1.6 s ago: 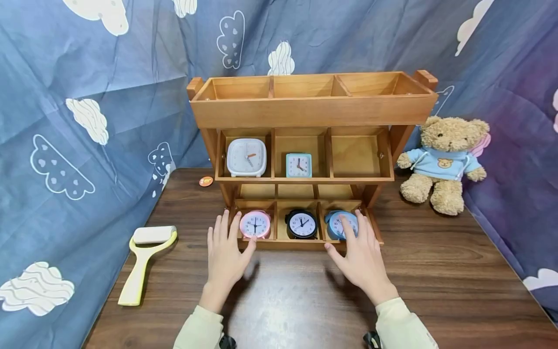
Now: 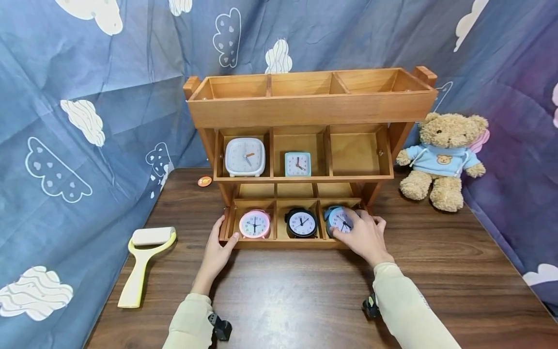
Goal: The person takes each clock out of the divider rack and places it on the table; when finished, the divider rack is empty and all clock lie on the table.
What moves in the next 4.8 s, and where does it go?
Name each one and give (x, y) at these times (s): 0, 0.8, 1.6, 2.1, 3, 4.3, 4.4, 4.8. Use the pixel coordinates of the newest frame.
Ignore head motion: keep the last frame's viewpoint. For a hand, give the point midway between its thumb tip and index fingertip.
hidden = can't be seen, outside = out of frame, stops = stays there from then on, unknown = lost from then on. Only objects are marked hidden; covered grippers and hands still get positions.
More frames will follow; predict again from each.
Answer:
blue round alarm clock: (341, 222) (379, 217) (401, 225) stops
black round alarm clock: (301, 223) (301, 223) (301, 223) (301, 223) (301, 223) (296, 219) (296, 217) (313, 213)
right hand: (347, 218) (388, 212) (407, 218) (406, 207) (307, 219) (299, 219) (299, 218) (318, 212)

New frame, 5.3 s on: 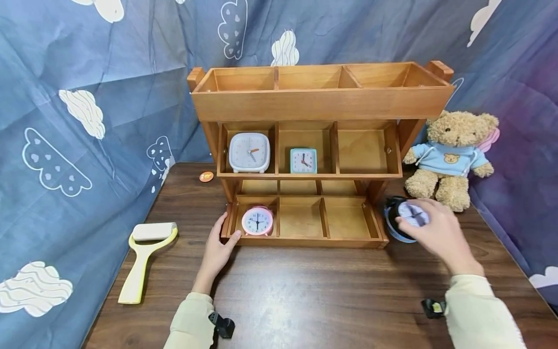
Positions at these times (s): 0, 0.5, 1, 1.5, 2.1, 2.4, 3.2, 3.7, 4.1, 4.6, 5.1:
black round alarm clock: (409, 217) (451, 223) (443, 228) stops
pink round alarm clock: (257, 221) (257, 221) (257, 221) (257, 221) (257, 221) (257, 221) (254, 220) (254, 220) (252, 216) (262, 203) (324, 208)
right hand: (412, 210) (454, 216) (446, 221) (447, 206) (306, 212) (275, 218) (257, 220) (257, 222) (256, 219) (262, 207) (325, 209)

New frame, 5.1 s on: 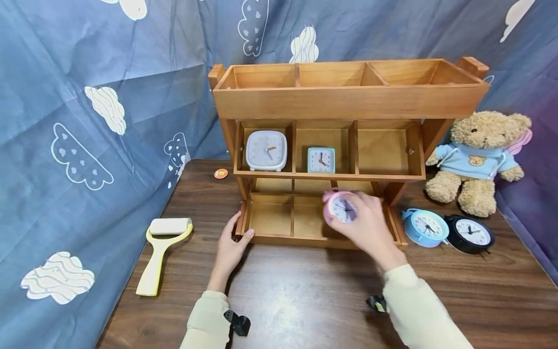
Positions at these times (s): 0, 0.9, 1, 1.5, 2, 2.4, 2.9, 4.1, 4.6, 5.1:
pink round alarm clock: (342, 209) (437, 265) stops
small teal square clock: (321, 161) (321, 161) (321, 161) (321, 161) (321, 161) (321, 161) (321, 161) (322, 158) (340, 155) (405, 186)
right hand: (342, 211) (442, 264) (442, 267) (440, 267) (425, 229) (374, 176) (340, 148) (341, 151) (362, 144) (432, 178)

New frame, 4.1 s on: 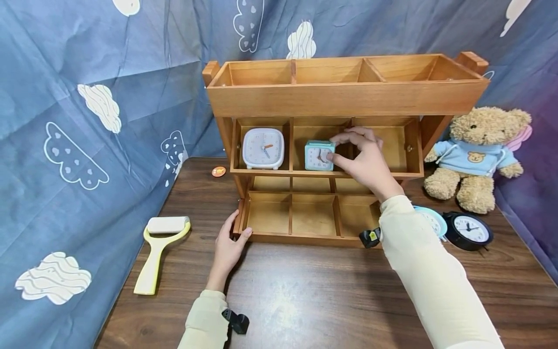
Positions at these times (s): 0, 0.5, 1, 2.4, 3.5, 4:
small teal square clock: (320, 156) (338, 153) (403, 184) hidden (474, 268) (474, 268)
right hand: (338, 149) (359, 142) (430, 176) unknown

